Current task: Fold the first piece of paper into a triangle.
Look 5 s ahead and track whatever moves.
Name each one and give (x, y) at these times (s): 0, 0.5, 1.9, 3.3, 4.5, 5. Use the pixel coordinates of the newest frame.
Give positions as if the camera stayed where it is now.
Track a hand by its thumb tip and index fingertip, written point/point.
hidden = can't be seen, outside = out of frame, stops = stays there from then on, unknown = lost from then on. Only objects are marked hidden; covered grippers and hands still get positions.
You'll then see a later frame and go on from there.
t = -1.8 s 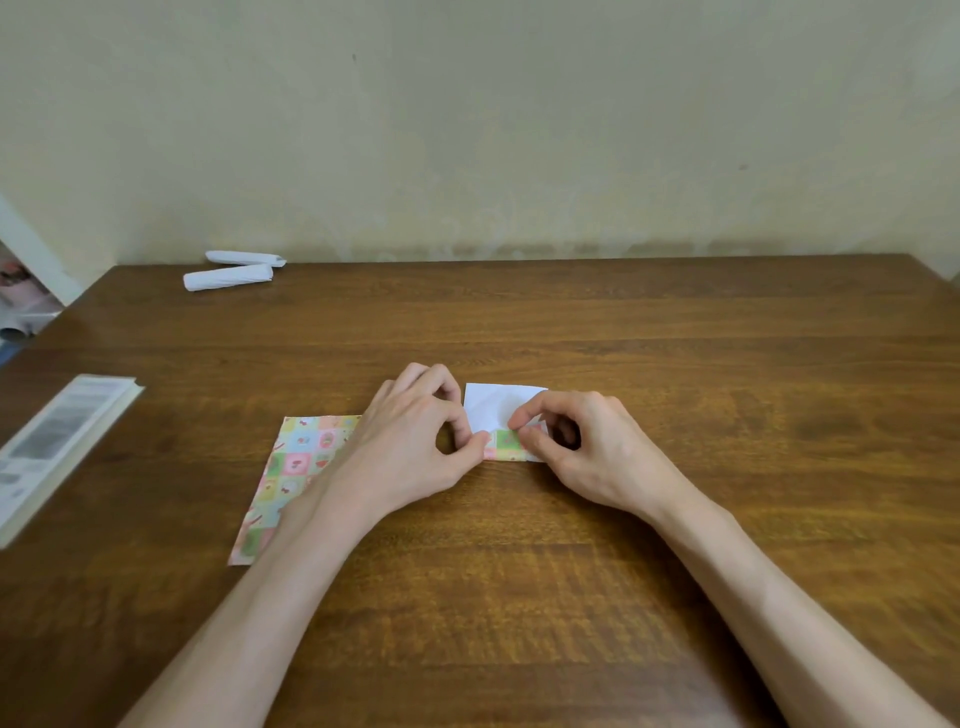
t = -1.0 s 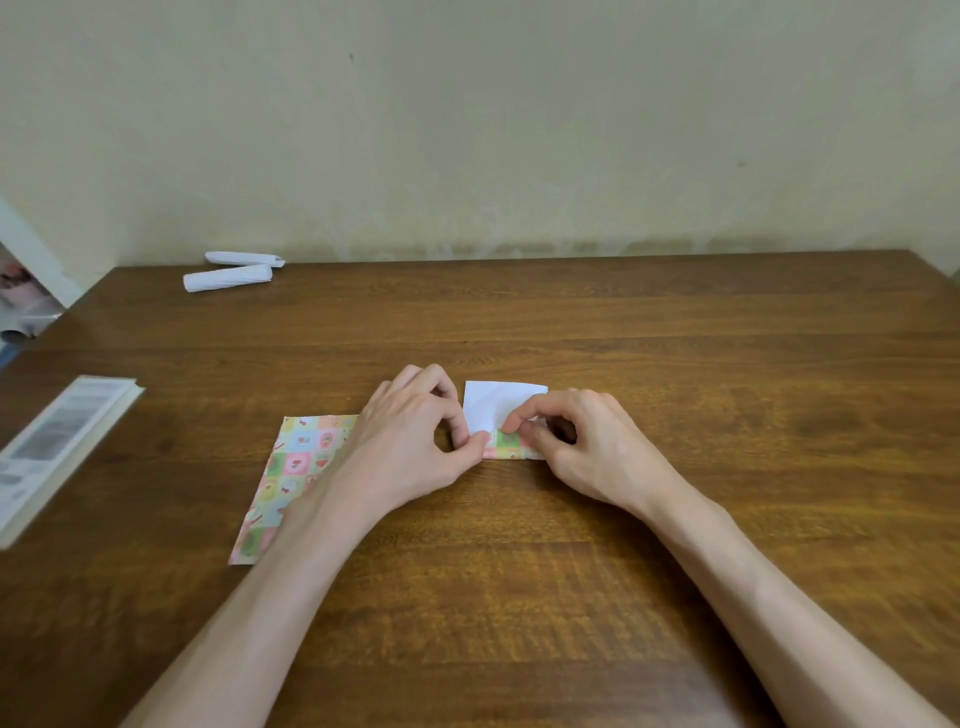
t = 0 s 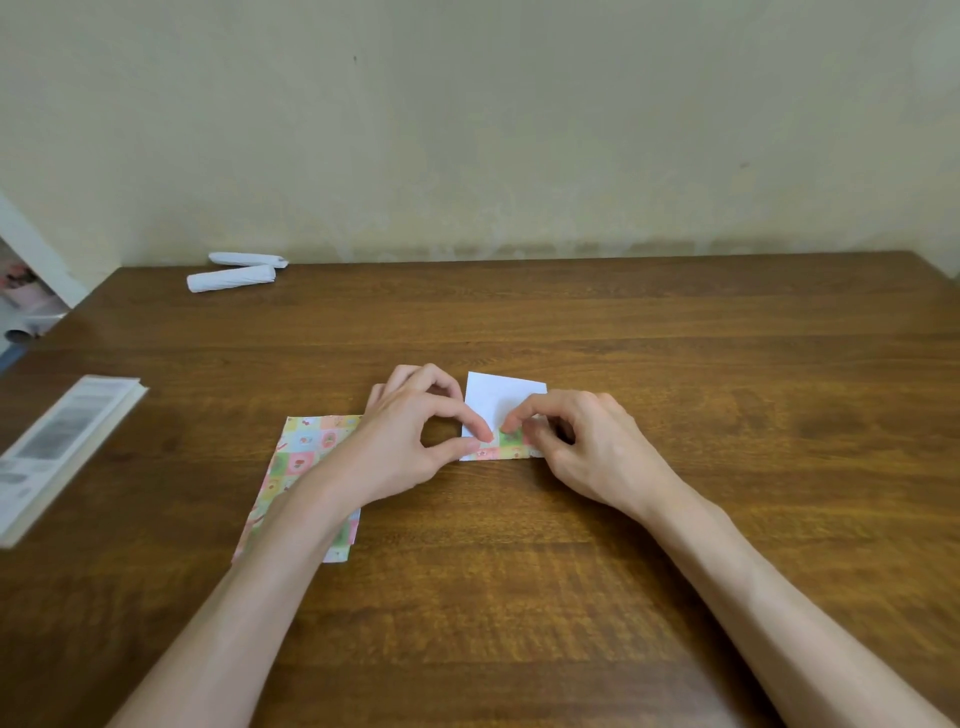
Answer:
left hand: (480, 443)/(491, 438) (480, 444)/(492, 436) (481, 446)/(488, 435) (494, 444)/(488, 437) (494, 446)/(498, 445) (494, 444)/(510, 433)
right hand: (536, 419)/(510, 428) (532, 421)/(508, 427) (479, 453)/(503, 424) (487, 454)/(495, 422) (529, 444)/(517, 366) (513, 446)/(521, 362)

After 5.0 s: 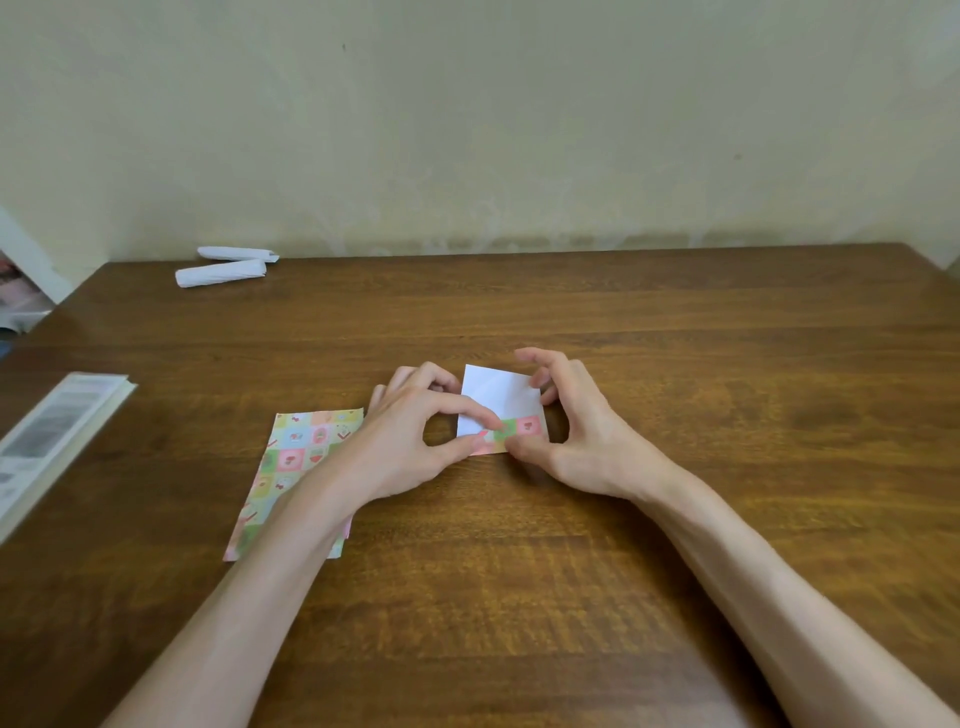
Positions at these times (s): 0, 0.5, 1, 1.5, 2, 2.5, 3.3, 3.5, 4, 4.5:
pastel patterned paper sheet: (501, 411) (502, 412) (502, 412) (503, 411) (500, 411) (501, 411) (528, 426) (499, 434) (488, 438) (481, 422)
left hand: (488, 438)/(505, 427) (491, 437)/(505, 426) (494, 439)/(502, 423) (495, 440)/(501, 424) (494, 444)/(501, 423) (492, 446)/(480, 398) (505, 439)/(513, 410) (469, 415)/(503, 414) (481, 400)/(507, 415) (493, 425)/(497, 363)
right hand: (507, 440)/(515, 355) (521, 440)/(515, 356) (536, 445)/(523, 351) (503, 434)/(513, 357) (523, 428)/(518, 353) (526, 425)/(521, 354) (555, 399)/(550, 364) (570, 395)/(529, 400) (528, 424)/(526, 416) (510, 415)/(512, 417)

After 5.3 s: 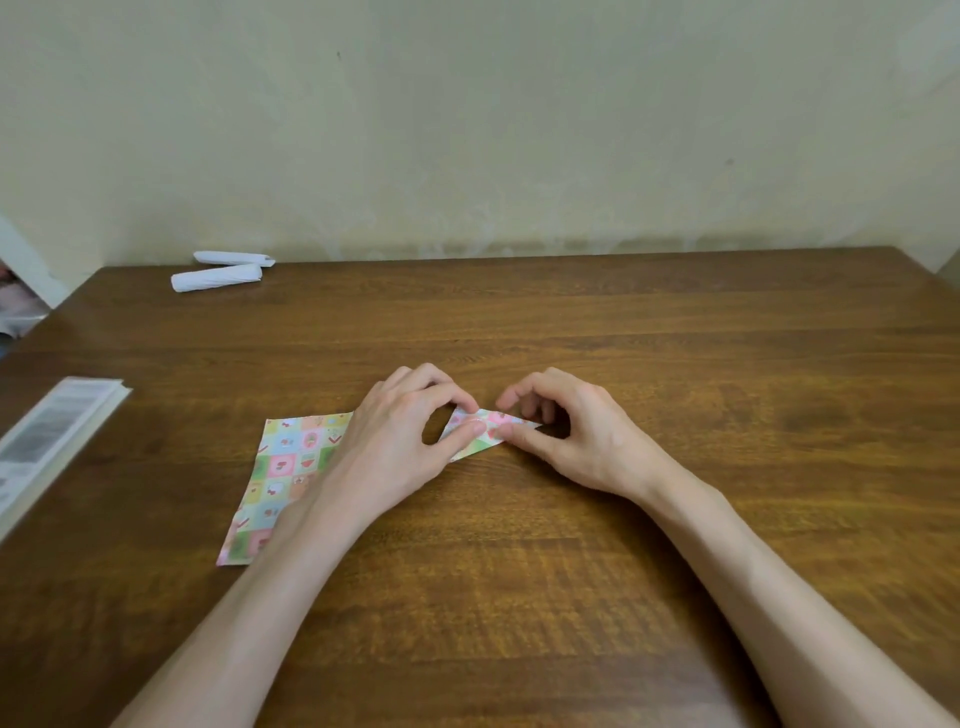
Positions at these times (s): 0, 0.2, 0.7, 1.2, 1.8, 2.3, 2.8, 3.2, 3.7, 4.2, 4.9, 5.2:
left hand: (483, 422)/(478, 409) (479, 423)/(478, 410) (470, 424)/(479, 415) (464, 426)/(471, 420) (457, 450)/(471, 437) (446, 464)/(471, 440) (433, 476)/(472, 437) (433, 476)/(473, 442) (445, 475)/(471, 439) (464, 460)/(481, 438) (464, 458)/(492, 438) (458, 450)/(483, 436)
right hand: (499, 431)/(501, 411) (508, 439)/(498, 417) (511, 426)/(496, 421) (499, 432)/(487, 424) (468, 442)/(481, 425) (447, 461)/(481, 428) (436, 468)/(481, 429) (433, 465)/(477, 429) (455, 451)/(474, 421) (500, 432)/(488, 384) (538, 430)/(507, 375) (487, 432)/(499, 407)

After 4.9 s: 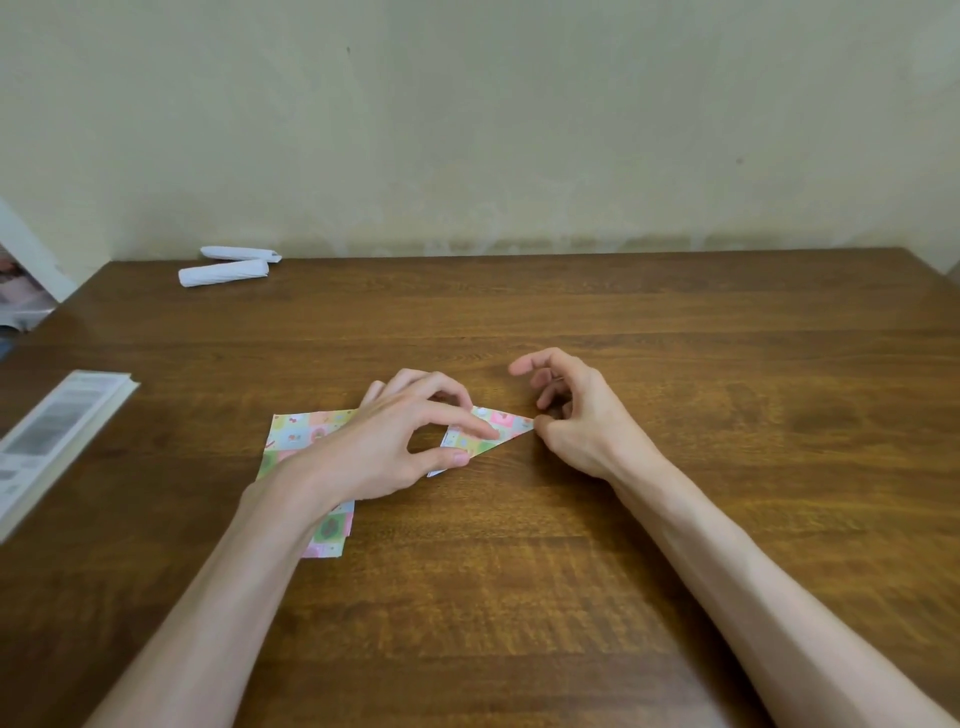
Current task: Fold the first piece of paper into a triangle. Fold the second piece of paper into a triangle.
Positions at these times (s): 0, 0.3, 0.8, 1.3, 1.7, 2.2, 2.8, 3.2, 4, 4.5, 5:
pastel patterned paper sheet: (480, 432) (480, 430) (479, 401) (472, 379) (482, 342) stops
pastel patterned paper sheet: (288, 444) (288, 444) (288, 444) (288, 444) (288, 444) (288, 444) (293, 489) (415, 420) (527, 425) (536, 426) (522, 426)
left hand: (470, 455)/(499, 436) (464, 447)/(489, 434) (467, 413)/(459, 419) (448, 384)/(453, 390) (441, 385)/(457, 365) (353, 327)/(391, 306) (331, 339)/(362, 311) (407, 356)/(408, 329) (481, 451)/(493, 438) (502, 463)/(498, 460) (496, 434)/(466, 452)
right hand: (544, 428)/(514, 373) (494, 430)/(505, 405) (501, 406)/(511, 393) (507, 383)/(516, 385) (510, 339)/(518, 346) (402, 392)/(408, 375) (335, 424)/(348, 415) (453, 358)/(463, 359) (551, 459)/(537, 458) (537, 456)/(553, 461) (526, 423)/(527, 405)

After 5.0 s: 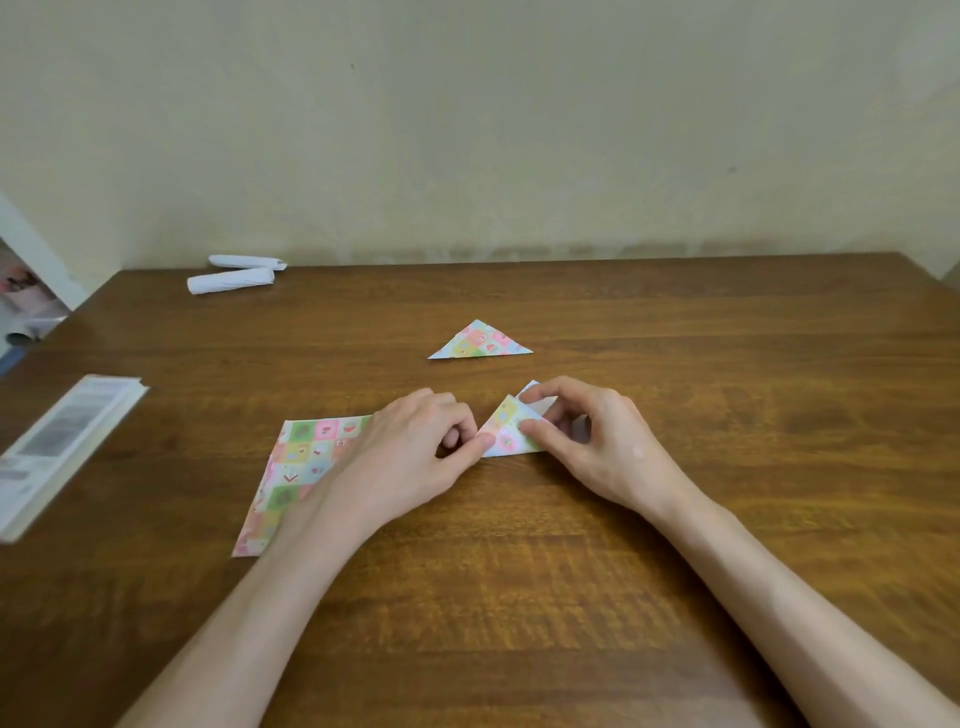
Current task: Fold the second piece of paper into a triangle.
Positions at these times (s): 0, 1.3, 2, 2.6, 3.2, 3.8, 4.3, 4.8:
left hand: (496, 435)/(466, 453) (494, 440)/(455, 453) (478, 446)/(497, 431) (482, 449)/(496, 437) (486, 447)/(494, 435) (496, 446)/(511, 441) (497, 447)/(519, 440) (486, 447)/(514, 440)
right hand: (524, 425)/(525, 407) (529, 423)/(517, 422) (500, 443)/(517, 424) (479, 454)/(520, 423) (491, 449)/(511, 419) (516, 448)/(510, 418) (540, 444)/(525, 394) (576, 452)/(534, 387)

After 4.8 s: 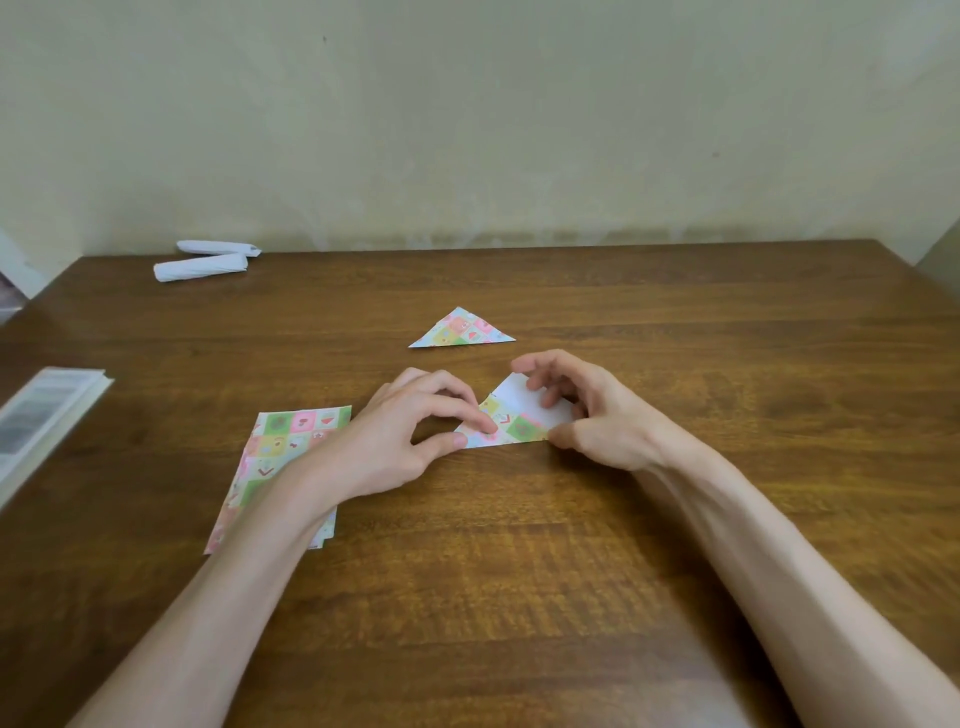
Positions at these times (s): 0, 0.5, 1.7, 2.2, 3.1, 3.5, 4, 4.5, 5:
left hand: (468, 436)/(496, 429) (453, 440)/(487, 432) (493, 441)/(489, 436) (493, 444)/(487, 439) stops
right hand: (559, 440)/(516, 375) (570, 433)/(522, 372) (529, 469)/(516, 430) (527, 458)/(521, 448) (505, 445)/(510, 441) (500, 436)/(509, 437) stops

